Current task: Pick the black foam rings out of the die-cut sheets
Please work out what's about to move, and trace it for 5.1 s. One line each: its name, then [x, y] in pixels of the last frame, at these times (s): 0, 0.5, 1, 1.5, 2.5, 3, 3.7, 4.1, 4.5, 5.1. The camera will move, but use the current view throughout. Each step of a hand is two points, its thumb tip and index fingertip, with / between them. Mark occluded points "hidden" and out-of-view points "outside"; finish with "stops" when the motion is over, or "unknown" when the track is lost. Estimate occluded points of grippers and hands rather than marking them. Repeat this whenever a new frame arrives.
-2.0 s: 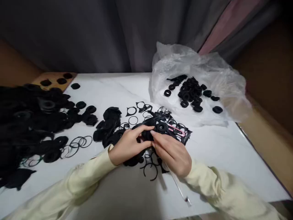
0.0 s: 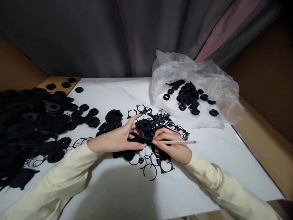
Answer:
white craft knife: [175, 142] [188, 139] [191, 143] [190, 145] [183, 146] [189, 140] [170, 137] [166, 146] [162, 147] [168, 145]
black die-cut foam sheet: [135, 138] [135, 142] [135, 141] [136, 135] [134, 129] [130, 117] [124, 125] [124, 126] [124, 131] [123, 124]
left hand: [146, 142]/[144, 114] [136, 135]/[135, 133] [140, 145]/[141, 136] [136, 135]/[133, 132] [135, 126]/[136, 115] [122, 115]/[122, 94] [142, 142]/[156, 144] [128, 141]/[137, 124] [134, 161]/[137, 143] [154, 139]/[152, 125]
right hand: [154, 142]/[154, 145] [167, 129]/[165, 134] [171, 129]/[167, 131] [170, 130]/[166, 132] [168, 131]/[164, 130] [169, 128]/[166, 132] [151, 137]/[147, 137] [148, 133]/[146, 136] [150, 133]/[147, 135] [157, 133]/[152, 135]

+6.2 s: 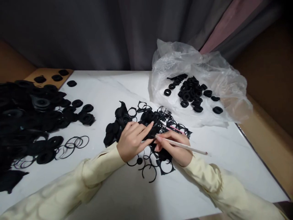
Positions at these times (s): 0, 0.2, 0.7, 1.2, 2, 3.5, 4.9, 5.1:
white craft knife: [181, 145] [180, 146] [179, 148] [175, 162] [181, 155] [180, 141] [192, 140] [191, 142]
black die-cut foam sheet: [124, 124] [124, 124] [124, 123] [124, 123] [123, 123] [122, 124] [119, 134] [117, 133]
left hand: [152, 137]/[155, 124] [152, 137]/[155, 124] [152, 137]/[155, 125] [153, 137]/[155, 124] [152, 137]/[155, 124] [152, 137]/[154, 126] [111, 135]/[129, 123] [114, 128]/[117, 121]
right hand: [158, 138]/[158, 140] [158, 139]/[156, 141] [158, 141]/[155, 141] [157, 146]/[151, 145] [161, 139]/[158, 141] [159, 141]/[158, 143] [172, 129]/[170, 130] [170, 130]/[169, 133]

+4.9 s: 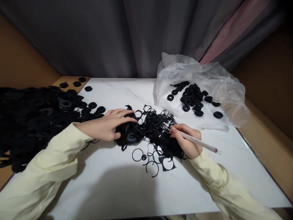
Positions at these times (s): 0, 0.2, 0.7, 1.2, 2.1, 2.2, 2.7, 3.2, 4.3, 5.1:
white craft knife: [191, 139] [191, 140] [189, 140] [189, 141] [187, 143] [184, 144] [184, 147] [184, 149] [177, 159] [180, 163]
black die-cut foam sheet: [127, 131] [126, 130] [122, 124] [123, 133] [122, 126] [123, 125] [126, 125] stops
left hand: [121, 131]/[136, 122] [124, 125]/[126, 120] [127, 144]/[126, 136] [145, 117]/[136, 121] [161, 137]/[162, 128] [160, 136]/[163, 128] [160, 137]/[163, 130] [159, 136]/[163, 128] [158, 135]/[163, 125] [159, 135]/[157, 127]
right hand: [173, 128]/[172, 130] [172, 129]/[171, 131] [173, 128]/[171, 131] [173, 129]/[171, 130] [166, 135]/[164, 133] [163, 137]/[161, 136] [164, 139]/[160, 137] [164, 140]/[160, 139] [164, 143]/[160, 137] [166, 144]/[163, 133]

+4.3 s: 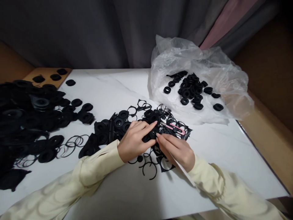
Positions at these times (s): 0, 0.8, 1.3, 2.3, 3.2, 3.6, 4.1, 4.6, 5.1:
white craft knife: [177, 163] [179, 167] [182, 162] [180, 169] [181, 158] [186, 143] [190, 144] [182, 135] [179, 135]
black foam ring: [153, 132] [153, 131] [152, 132] [151, 133] [154, 133] [149, 126] [143, 115] hidden hidden
black foam ring: hidden hidden hidden hidden hidden hidden hidden [150, 130] [156, 133]
left hand: [154, 135]/[160, 123] [155, 134]/[152, 126] [154, 134]/[156, 131] [153, 134]/[156, 131] [157, 137]/[158, 128] [156, 132]/[154, 122] [151, 119]/[146, 110] [155, 137]/[155, 120] [148, 147]/[158, 129]
right hand: [162, 144]/[156, 138] [164, 144]/[160, 134] [164, 143]/[158, 141] [160, 144]/[157, 144] [167, 136]/[161, 131] [170, 129]/[165, 129] [167, 132]/[164, 134] [163, 137]/[164, 139] [163, 137]/[165, 140]

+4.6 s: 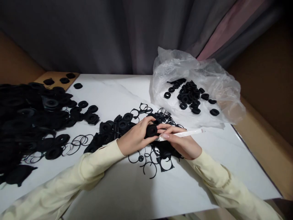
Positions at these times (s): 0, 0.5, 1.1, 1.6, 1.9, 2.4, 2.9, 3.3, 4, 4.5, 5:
white craft knife: [180, 134] [178, 135] [182, 130] [180, 144] [180, 146] [180, 148] [179, 151] [175, 158] [175, 155] [173, 164] [175, 160]
black foam ring: [152, 130] [157, 133] [161, 128] [156, 133] [156, 134] [156, 134] [156, 133] [156, 132] [155, 132] [153, 131] [153, 132]
left hand: [157, 137]/[156, 121] [150, 146]/[159, 130] [152, 136]/[156, 125] [156, 142]/[159, 126] [155, 141]/[159, 128] [156, 142]/[159, 129] [156, 141]/[160, 128] [155, 139]/[160, 128] [156, 140]/[161, 126] [156, 138]/[158, 122] [156, 137]/[155, 133]
right hand: [163, 136]/[165, 138] [164, 137]/[166, 140] [169, 132]/[171, 134] [160, 137]/[157, 137] [160, 139]/[157, 138] [159, 140]/[155, 140] [159, 141]/[155, 140] [158, 144]/[153, 142] [159, 142]/[154, 140] [161, 144]/[156, 133] [161, 143]/[155, 134]

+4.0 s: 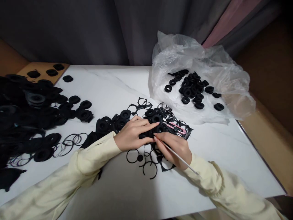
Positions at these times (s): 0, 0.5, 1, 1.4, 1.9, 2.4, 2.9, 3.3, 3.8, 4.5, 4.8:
white craft knife: [178, 156] [175, 166] [177, 162] [179, 157] [184, 136] [176, 138] [198, 124] [199, 128] [185, 136] [152, 123] [162, 108]
black die-cut foam sheet: [116, 123] [116, 123] [116, 123] [116, 123] [115, 123] [114, 124] [110, 135] [109, 143] [105, 142] [99, 139] [105, 141]
left hand: [155, 139]/[161, 124] [155, 137]/[158, 119] [155, 135]/[154, 131] [155, 136]/[155, 131] [156, 137]/[156, 124] [154, 136]/[157, 126] [148, 129]/[152, 115] [122, 138]/[137, 133] [124, 130]/[131, 120] [121, 137]/[132, 137] [128, 133]/[133, 114]
right hand: [159, 141]/[154, 140] [161, 143]/[156, 132] [161, 143]/[155, 133] [161, 140]/[155, 137] [162, 134]/[161, 136] [161, 141]/[162, 143] [175, 121]/[173, 122] [175, 121]/[174, 123] [163, 124]/[158, 123] [141, 109]/[138, 108] [145, 92]/[142, 93]

